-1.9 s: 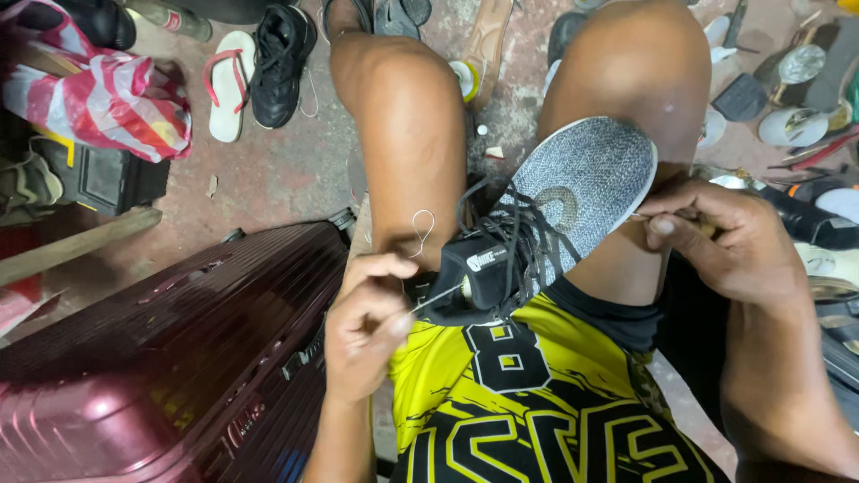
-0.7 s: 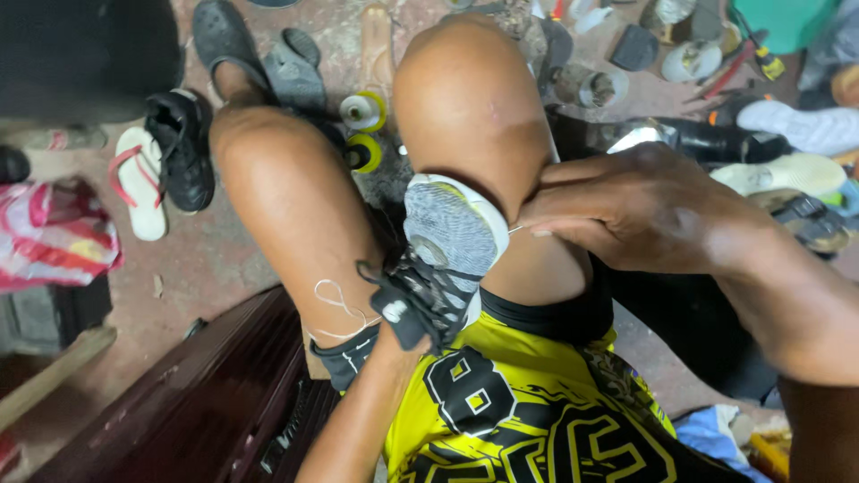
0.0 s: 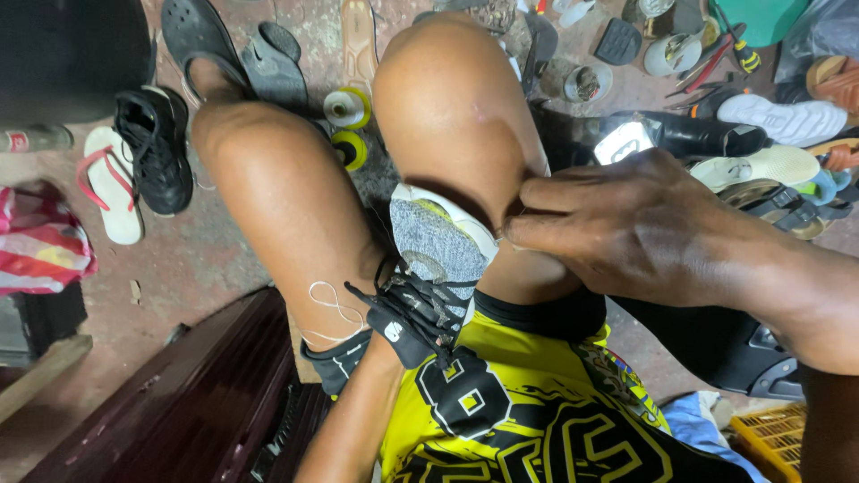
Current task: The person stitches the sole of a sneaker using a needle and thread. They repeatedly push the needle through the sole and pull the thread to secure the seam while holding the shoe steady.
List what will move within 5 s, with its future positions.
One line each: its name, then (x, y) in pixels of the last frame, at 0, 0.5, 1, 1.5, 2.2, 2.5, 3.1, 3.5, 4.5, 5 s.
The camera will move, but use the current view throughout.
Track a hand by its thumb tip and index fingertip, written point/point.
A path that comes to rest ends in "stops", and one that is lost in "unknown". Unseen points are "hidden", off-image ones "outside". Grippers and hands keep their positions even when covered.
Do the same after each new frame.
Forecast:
grey and black knit sneaker: (432, 272) (422, 275) (413, 277) (414, 230) (414, 230) (414, 230) (399, 240) (399, 235) (457, 235) (466, 230)
wooden-handled stitching awl: (510, 231) (515, 222) (519, 215) (530, 222) (548, 233) (556, 239) hidden hidden (555, 190) (567, 184)
white stitching thread: (333, 309) (322, 311) (501, 222) (503, 212) (501, 222) (484, 257) (542, 191) (511, 237) (529, 212) (546, 199)
left hand: (454, 279)/(470, 272) (426, 279)/(440, 263) (427, 274)/(440, 254) (298, 346)/(312, 326) (493, 256)/(496, 240) (474, 298)/(476, 223) (529, 291)/(502, 201) (537, 286)/(490, 176) (374, 333)/(351, 373) (316, 381)/(305, 410)
right hand: (577, 237)/(520, 231) (524, 248)/(507, 217) (496, 233)/(549, 199) (540, 214)/(591, 194) (534, 314)/(510, 248) (515, 267)/(524, 255) (646, 109)/(655, 97) (654, 176)/(637, 155) (498, 225)/(518, 162) (499, 214)/(533, 163)

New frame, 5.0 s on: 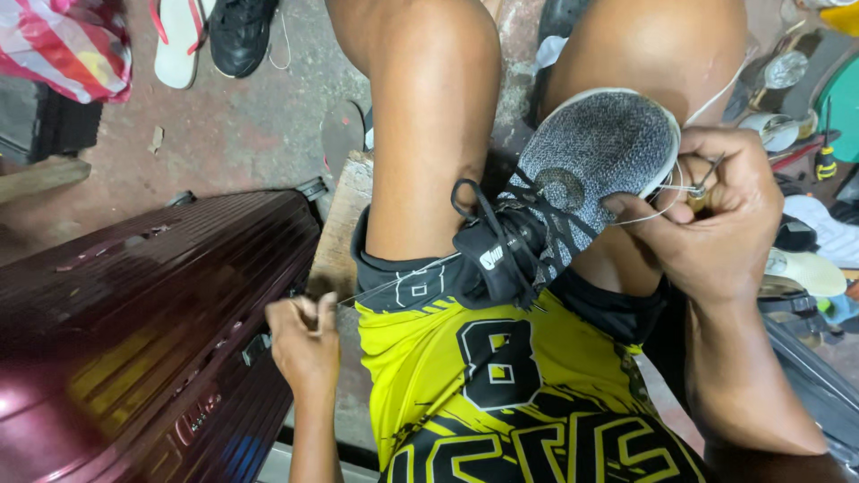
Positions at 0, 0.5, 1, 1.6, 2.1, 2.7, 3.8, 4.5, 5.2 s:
grey and black knit sneaker: (564, 201) (529, 205) (485, 222) (476, 225) (437, 226) (480, 215) (463, 210) (427, 248) (446, 250)
wooden-handled stitching awl: (699, 192) (656, 204) (613, 221) (584, 216) hidden hidden hidden hidden (568, 212)
white stitching thread: (658, 201) (622, 209) (596, 202) (610, 164) (677, 100) (577, 78) (660, 120) (599, 114) (599, 114)
left hand: (329, 294)/(309, 316) (469, 272)/(469, 268) (435, 266)/(433, 284) (435, 260)/(437, 248) (433, 283)/(434, 274) (446, 296)/(463, 274) (480, 244)/(476, 235) (437, 251)/(439, 241) (435, 272)/(442, 252)
right hand: (609, 197)/(673, 160) (581, 210)/(632, 156) (563, 271)/(607, 158) (553, 246)/(574, 207) (604, 243)/(624, 238) (518, 178)/(554, 178) (815, 95)/(770, 117) (596, 236)/(571, 191) (611, 229)/(577, 197)

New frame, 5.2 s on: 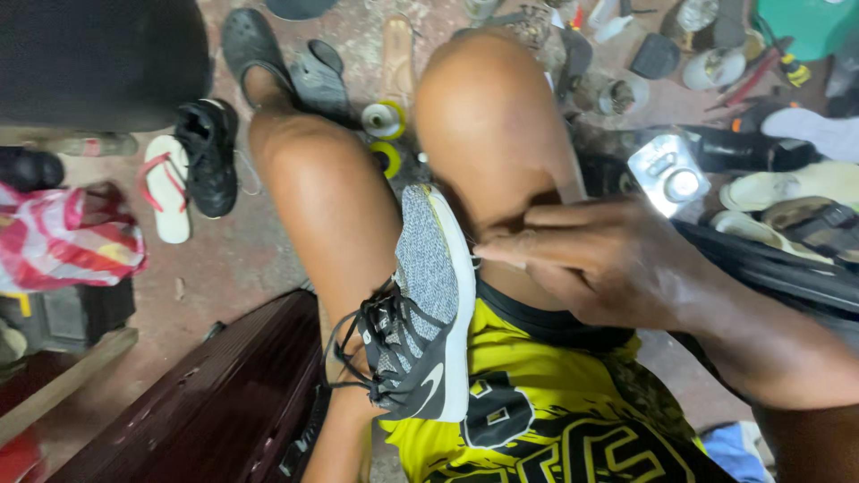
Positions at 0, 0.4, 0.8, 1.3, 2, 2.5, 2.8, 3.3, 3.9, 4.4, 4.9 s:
grey and black knit sneaker: (427, 309) (431, 311) (441, 319) (449, 313) (450, 283) (463, 271) (459, 270) (466, 258) (500, 228) (518, 215) (514, 235)
wooden-handled stitching awl: (483, 258) (461, 228) (439, 228) hidden hidden hidden hidden (575, 211) (633, 182) (623, 195) (631, 197)
white stitching thread: (456, 179) (456, 179) (456, 179) (456, 179) (456, 179) (456, 179) (456, 179) (456, 179) hidden hidden (378, 327)
left hand: (419, 334)/(422, 312) (458, 336)/(460, 312) (459, 346)/(462, 319) (455, 349)/(459, 325) (466, 320)/(468, 297) (476, 309)/(476, 275) (475, 313)/(475, 290) (423, 364)/(419, 351) (401, 332)/(402, 309) (441, 298)/(446, 286) (364, 310)/(359, 276)
right hand: (530, 257)/(482, 245) (524, 234)/(460, 215) (490, 238)/(439, 216) (482, 258)/(460, 216) (500, 233)/(471, 223) (514, 207)/(494, 203) (485, 199)/(486, 192) (530, 198)/(521, 182) (603, 187)/(601, 179) (589, 199)/(585, 194) (601, 199)/(595, 188)

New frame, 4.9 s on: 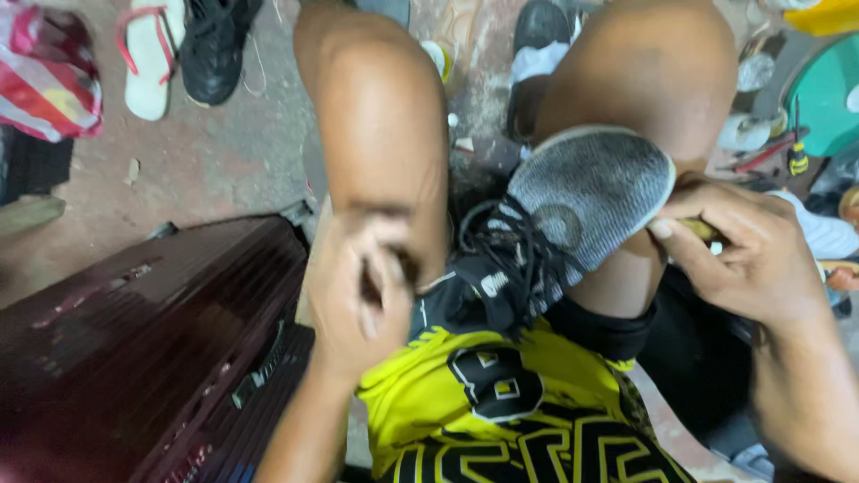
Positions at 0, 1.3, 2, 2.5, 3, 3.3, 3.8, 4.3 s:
grey and black knit sneaker: (557, 231) (589, 216) (547, 216) (489, 225) (480, 236) (474, 244) (465, 247) (454, 239)
wooden-handled stitching awl: (693, 229) (728, 218) (697, 228) (645, 237) (661, 238) hidden hidden hidden
white stitching thread: (429, 284) (414, 272) (388, 281) (356, 279) (353, 279) (352, 280) (369, 282) (362, 281)
left hand: (397, 262)/(410, 224) (353, 288)/(343, 259) (450, 301)/(461, 308) (481, 254)/(494, 252) (488, 244)/(505, 245) (489, 266)/(506, 260) (463, 245)/(478, 246) (465, 240)/(487, 234)
right hand: (660, 223)/(660, 210) (692, 218)/(694, 210) (659, 229)/(661, 215) (649, 240)/(642, 220) (682, 253)/(667, 234) (676, 262)/(652, 231) (669, 251)/(661, 219) (599, 237)/(666, 229)

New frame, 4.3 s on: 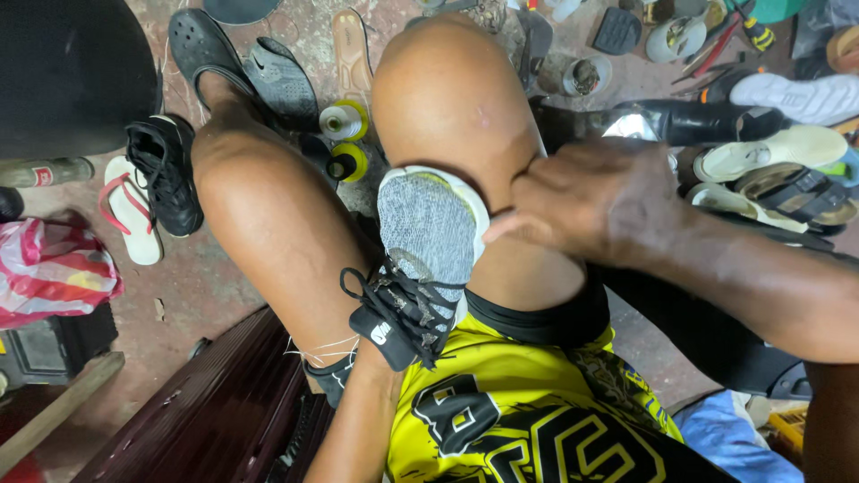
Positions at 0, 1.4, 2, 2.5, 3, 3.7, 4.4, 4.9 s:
grey and black knit sneaker: (420, 266) (406, 262) (406, 262) (398, 241) (390, 242) (422, 268) (421, 262) (423, 259)
wooden-handled stitching awl: hidden (555, 207) (572, 245) hidden hidden (578, 160) (519, 188) (507, 191)
white stitching thread: (322, 349) (485, 214) (482, 238) (485, 253) (486, 269) (533, 213) (368, 352) (495, 195)
left hand: (415, 270)/(433, 256) (431, 304)/(419, 273) (422, 295)/(419, 248) (509, 301)/(455, 215) (508, 294)/(451, 201) (315, 341)/(286, 300) (326, 392)/(329, 430) (391, 371)/(391, 355)
right hand: (496, 236)/(552, 205) (511, 265)/(484, 181) (538, 290)/(549, 291) (506, 237)/(552, 203) (689, 91)/(715, 32) (578, 239)/(553, 149) (475, 227)/(474, 168) (465, 234)/(460, 170)

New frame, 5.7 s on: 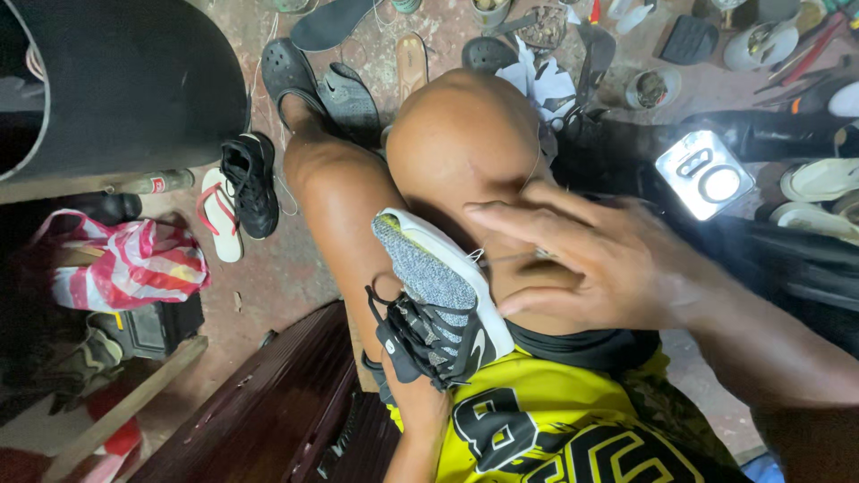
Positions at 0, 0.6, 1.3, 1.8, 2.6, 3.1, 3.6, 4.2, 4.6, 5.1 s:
grey and black knit sneaker: (436, 298) (436, 307) (441, 301) (439, 288) (424, 309) (428, 337) (423, 343) (446, 322) (459, 314) (468, 322)
wooden-handled stitching awl: (544, 252) (553, 224) (495, 246) (457, 261) (581, 125) hidden hidden (498, 283) (500, 254) (495, 256)
white stitching thread: (475, 255) (484, 250) (469, 178) (471, 163) (482, 207) (488, 185) stops
left hand: (436, 337)/(421, 317) (425, 352)/(417, 330) (457, 352)/(457, 328) (482, 328)/(488, 319) (443, 311)/(445, 291) (441, 336)/(442, 309) (440, 343)/(443, 308) (448, 373)/(451, 333) (492, 349)/(503, 317) (482, 362)/(495, 336)
right hand: (505, 315)/(473, 200) (506, 249)/(523, 251) (405, 280)/(432, 269) (423, 254)/(443, 250) (583, 161)/(565, 168) (482, 313)/(445, 290) (488, 317)/(447, 299) (534, 288)/(490, 270) (543, 263)/(495, 246) (561, 277)/(501, 244)

